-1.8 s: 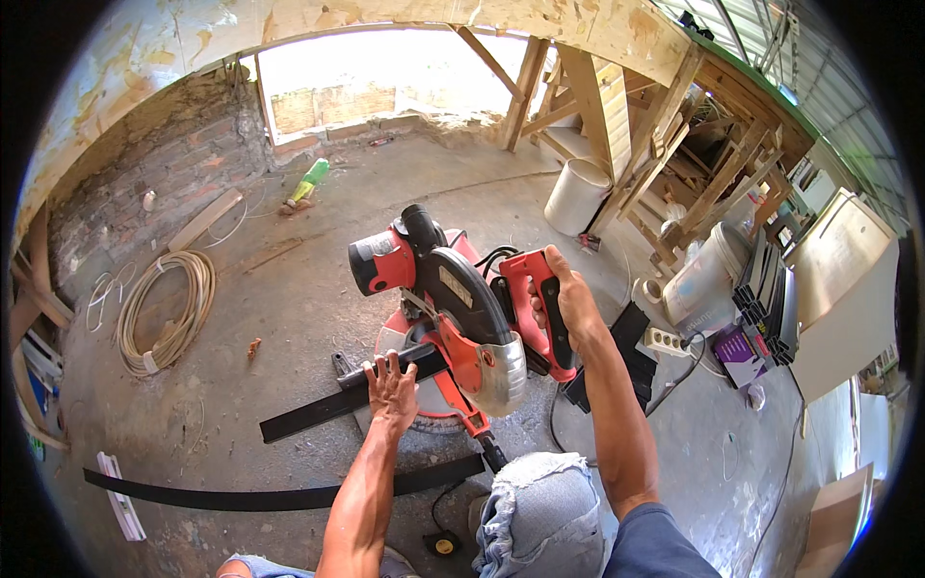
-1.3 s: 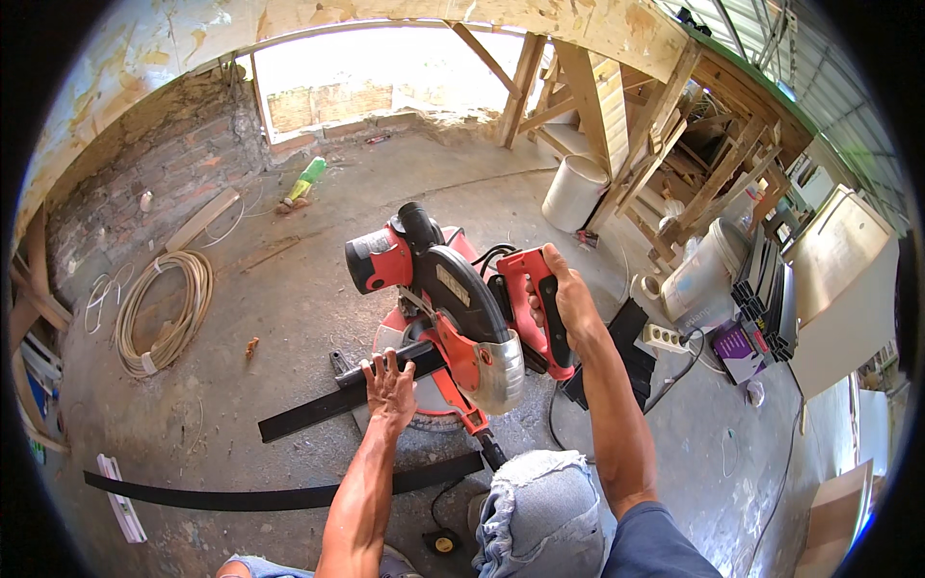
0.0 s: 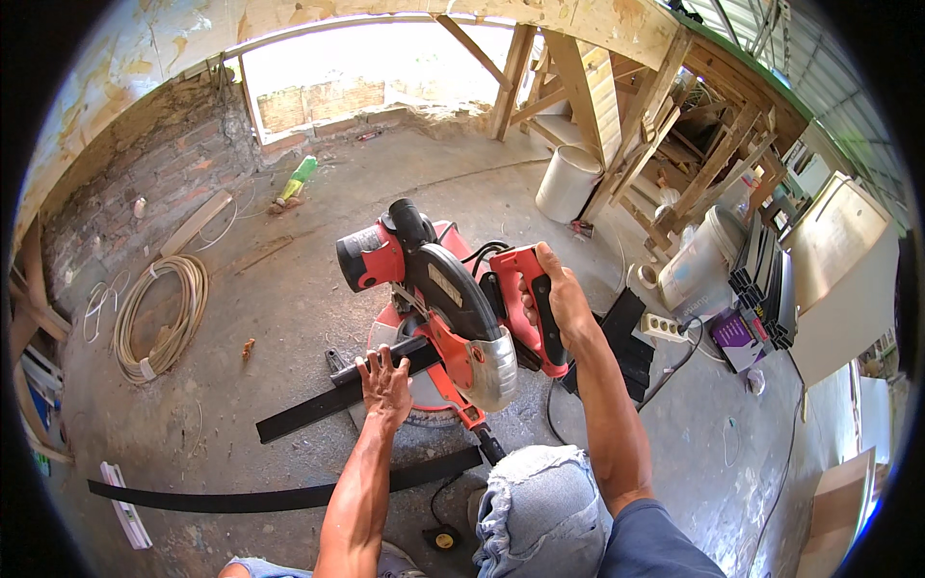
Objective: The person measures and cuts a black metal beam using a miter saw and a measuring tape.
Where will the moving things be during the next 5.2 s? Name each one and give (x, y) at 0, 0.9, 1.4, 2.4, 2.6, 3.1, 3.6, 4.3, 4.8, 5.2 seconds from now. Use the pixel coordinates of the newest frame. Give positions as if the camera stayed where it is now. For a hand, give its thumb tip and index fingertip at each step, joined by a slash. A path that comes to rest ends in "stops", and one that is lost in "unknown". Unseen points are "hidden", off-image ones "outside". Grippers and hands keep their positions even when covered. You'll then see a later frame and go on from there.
red and black miter saw: (449, 293) (449, 296) (449, 296) (451, 298) (451, 300) (452, 302) (451, 305) (451, 317) (453, 313) (453, 297)
right hand: (546, 243)/(523, 287) (548, 245)/(523, 292) (549, 248)/(523, 294) (549, 256)/(522, 299) (550, 259)/(523, 301) (552, 265)/(523, 307) (553, 275)/(521, 315) (556, 308)/(522, 339) (553, 293)/(521, 326) (541, 246)/(519, 291)

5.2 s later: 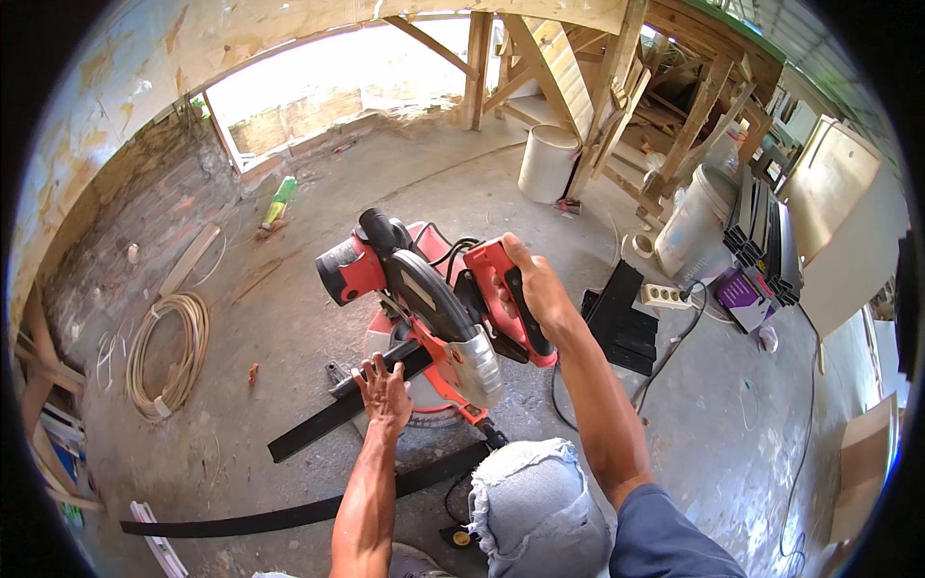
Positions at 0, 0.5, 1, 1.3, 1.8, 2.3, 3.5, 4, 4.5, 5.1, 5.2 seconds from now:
red and black miter saw: (431, 299) (427, 297) (428, 298) (427, 299) (428, 302) (432, 315) (428, 297) (428, 298) (430, 306) (432, 322) (437, 325)
right hand: (512, 234)/(498, 283) (515, 233)/(499, 283) (514, 233)/(500, 282) (514, 234)/(500, 284) (521, 245)/(504, 292) (532, 274)/(508, 311) (512, 230)/(499, 282) (514, 236)/(501, 287) (524, 253)/(505, 302) (539, 296)/(513, 329) (542, 304)/(515, 335)

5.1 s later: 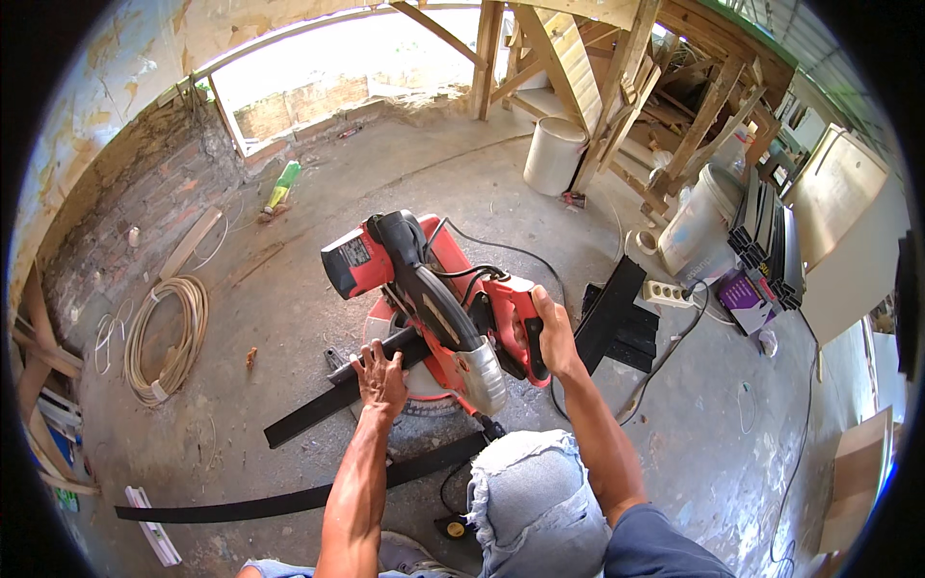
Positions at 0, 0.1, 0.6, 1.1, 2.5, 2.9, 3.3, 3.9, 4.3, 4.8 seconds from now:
red and black miter saw: (435, 309) (441, 313) (427, 273) (408, 237) (409, 224) stops
short black metal beam: (347, 393) (350, 391) (346, 390) (352, 381) (146, 375) (169, 354) (157, 381) (175, 386) (168, 391) (181, 402)
black and yellow tape measure: (454, 529) (454, 529) (454, 529) hidden (381, 435) (165, 345) (269, 357) (363, 399) (341, 405) (336, 349)
left hand: (404, 376)/(398, 356) (404, 376)/(398, 355) (402, 375)/(395, 352) (371, 382)/(342, 367) (148, 365)/(140, 362) (177, 329)/(189, 327) (171, 351)/(171, 356) (112, 389)/(151, 351) (114, 388)/(157, 358) (89, 426)/(107, 408)
right hand: (545, 287)/(517, 319) (547, 296)/(518, 325) (500, 217)/(491, 255) (438, 151)/(444, 176) (405, 446)/(380, 431) (213, 357)/(183, 289) (311, 370)/(282, 333) (383, 398)/(369, 381) (365, 406)/(349, 387) (375, 380)/(344, 340)

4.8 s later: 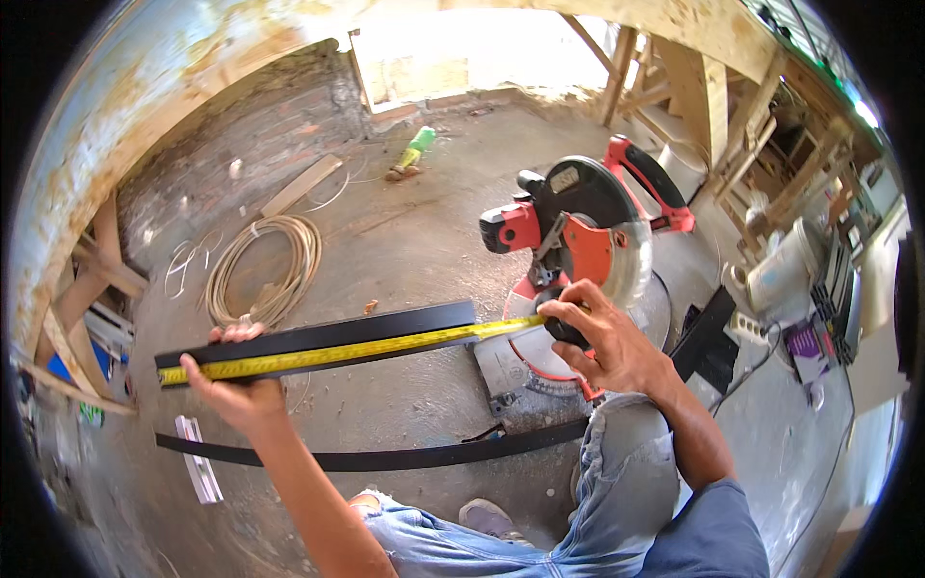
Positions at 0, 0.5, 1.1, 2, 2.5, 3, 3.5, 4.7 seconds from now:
short black metal beam: (318, 344) (311, 347) (313, 345) (322, 343) (326, 341) (327, 340) (327, 339) (412, 363)
black and yellow tape measure: (567, 318) (581, 311) (590, 308) (593, 308) (591, 308) (592, 307) (594, 306) hidden
left hand: (180, 354)/(213, 337) (172, 370)/(199, 346) (174, 371)/(196, 349) (176, 378)/(201, 344) (170, 372)/(205, 344) (172, 370)/(206, 343) (173, 371)/(206, 341) (312, 361)/(353, 353)
right hand: (561, 352)/(545, 311) (570, 335)/(562, 295) (572, 331)/(566, 295) (576, 332)/(571, 296) (577, 332)/(570, 296) (579, 332)/(573, 295) (582, 329)/(576, 293) (518, 455)/(520, 448)

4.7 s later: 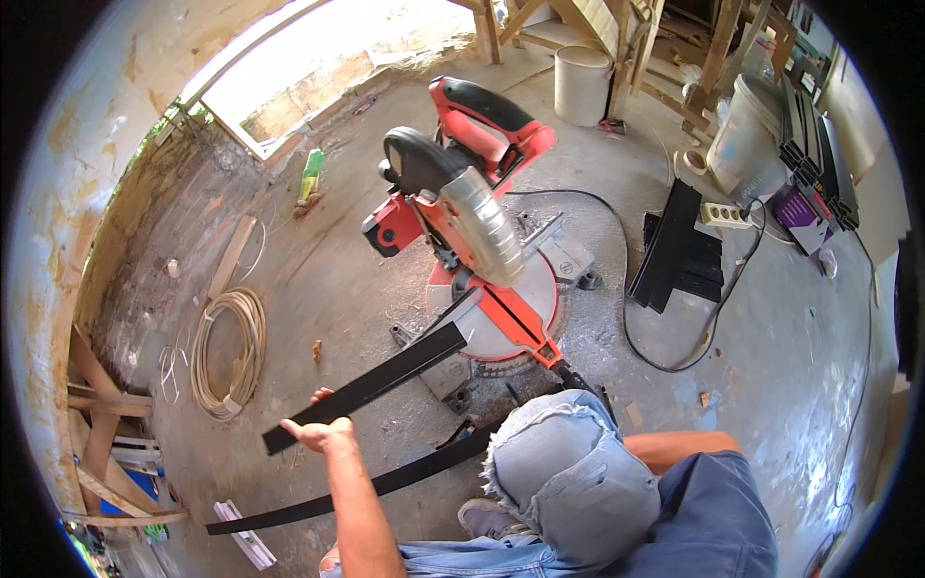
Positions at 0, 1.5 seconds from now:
short black metal beam: (364, 389) (409, 371)
left hand: (277, 422)/(307, 401) (356, 395)/(374, 394)
right hand: (500, 442)/(503, 433) (466, 334)/(464, 357)

